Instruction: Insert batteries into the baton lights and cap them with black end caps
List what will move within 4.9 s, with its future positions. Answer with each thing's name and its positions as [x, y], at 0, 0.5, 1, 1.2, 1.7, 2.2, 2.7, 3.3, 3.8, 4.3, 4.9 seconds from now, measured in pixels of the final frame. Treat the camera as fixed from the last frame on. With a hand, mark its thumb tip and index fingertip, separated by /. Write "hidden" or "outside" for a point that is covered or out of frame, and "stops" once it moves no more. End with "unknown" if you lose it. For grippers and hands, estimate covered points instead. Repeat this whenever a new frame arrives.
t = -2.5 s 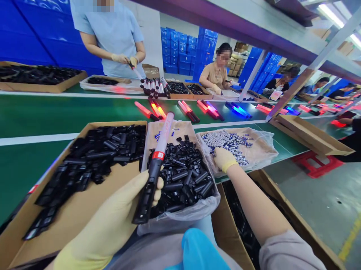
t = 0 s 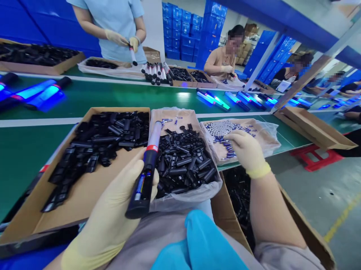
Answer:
baton light with black handle and red band: [151, 154] [162, 159] [163, 161] [164, 161] [87, 171] [98, 175] [144, 154] [143, 151] [129, 141] [123, 105] [138, 99]
blue and white battery: [139, 187] [149, 194] [75, 223] [24, 244] outside outside hidden hidden hidden hidden hidden
black end cap: hidden hidden hidden hidden hidden [55, 198] [17, 261] [62, 240] hidden hidden hidden
left hand: [149, 162]/[155, 153] [159, 169]/[161, 157] unknown
right hand: [227, 142]/[219, 142] [229, 152]/[228, 153] [136, 204]/[142, 210] [86, 234]/[104, 237] [8, 233]/outside [60, 196]/[42, 193] [32, 249]/[20, 236] [86, 221]/[78, 194] [44, 208]/[36, 205] [84, 120]/[80, 117] [93, 106]/[98, 101]

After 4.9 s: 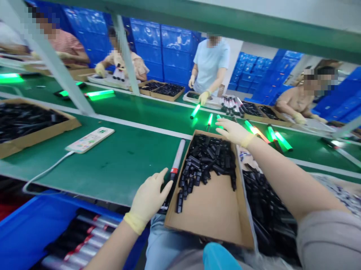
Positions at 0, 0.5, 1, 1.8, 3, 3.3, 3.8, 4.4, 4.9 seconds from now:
baton light with black handle and red band: [174, 172] [218, 179] [295, 191] [296, 201] [326, 212] [326, 216] [312, 202] [317, 207] [303, 213]
blue and white battery: hidden hidden hidden hidden outside outside [290, 216] [296, 227] [238, 222]
right hand: [217, 130]/[215, 125] outside [342, 217]/[341, 221] outside/[301, 238] outside/[359, 245] outside outside/[353, 216] [355, 216]/[348, 217] [321, 251]/[309, 256]

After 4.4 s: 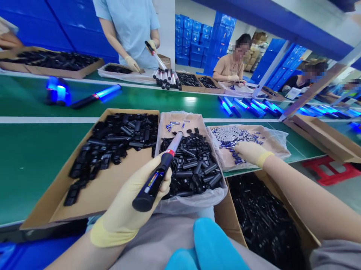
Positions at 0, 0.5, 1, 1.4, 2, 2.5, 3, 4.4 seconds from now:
baton light with black handle and red band: [168, 157] [159, 165] [86, 176] outside outside [63, 177] [81, 169] [154, 97]
blue and white battery: [151, 182] [74, 207] outside outside outside hidden hidden hidden
blue and white battery: hidden [138, 210] outside outside outside hidden hidden hidden
black end cap: hidden hidden hidden hidden [117, 191] [4, 244] [43, 231] hidden
left hand: [164, 162]/[169, 161] [154, 183]/[155, 168] [54, 190]/[63, 183] outside outside [23, 197]/[42, 180] [68, 186]/[71, 181] [21, 194]/[30, 185]
right hand: [238, 152]/[237, 154] [145, 197]/[155, 202] [38, 247]/[16, 245] [69, 207]/[76, 206] [117, 192]/[125, 186] [24, 219]/[47, 212] [50, 227]/[31, 223] unknown

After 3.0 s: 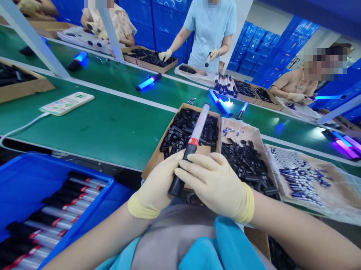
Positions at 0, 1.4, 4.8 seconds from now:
baton light with black handle and red band: [192, 146] [231, 101] hidden
left hand: [184, 155]/[193, 153] [139, 146]/[141, 142] outside/[25, 246]

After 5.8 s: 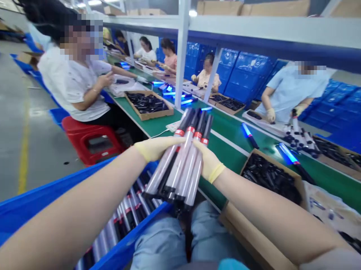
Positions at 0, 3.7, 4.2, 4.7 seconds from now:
left hand: [189, 141]/[191, 148] [123, 204]/[123, 204] [126, 202]/[126, 201] [130, 198]/[131, 198]
right hand: [200, 140]/[193, 141] [139, 197]/[141, 199] [140, 190]/[144, 190] [133, 196]/[139, 193]

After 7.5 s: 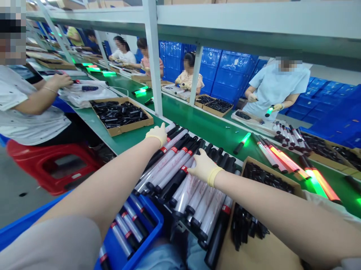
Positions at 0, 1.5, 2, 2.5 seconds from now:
baton light with black handle and red band: hidden [88, 237] [88, 237] [97, 236]
right hand: [183, 172]/[187, 163] outside outside/[97, 267] [98, 156]/[103, 148]

